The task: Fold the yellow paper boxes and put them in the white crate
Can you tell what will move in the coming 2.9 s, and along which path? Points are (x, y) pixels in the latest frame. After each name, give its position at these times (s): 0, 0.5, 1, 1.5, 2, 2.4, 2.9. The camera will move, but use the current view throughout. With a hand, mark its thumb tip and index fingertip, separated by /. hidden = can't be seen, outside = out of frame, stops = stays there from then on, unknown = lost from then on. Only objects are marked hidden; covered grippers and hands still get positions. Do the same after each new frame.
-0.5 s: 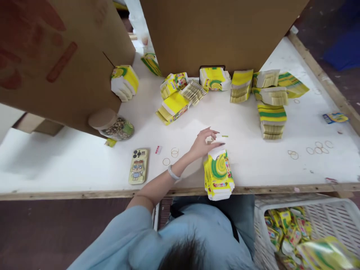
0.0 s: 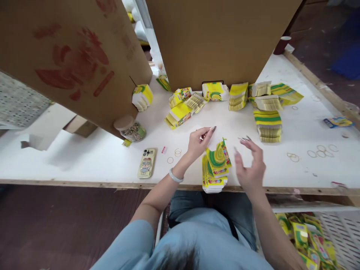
yellow paper box with green swirl: (219, 157) (243, 146) (227, 164) (223, 205) (225, 216) (224, 211) (224, 212)
left hand: (215, 129)/(216, 134) (227, 156)/(225, 130) (227, 167)/(234, 153) (222, 189)/(224, 174) unknown
right hand: (236, 152)/(244, 141) (235, 156)/(232, 141) (240, 158)/(236, 151) (232, 185)/(232, 181) (234, 207)/(231, 187) (229, 197)/(231, 180) (233, 201)/(229, 180)

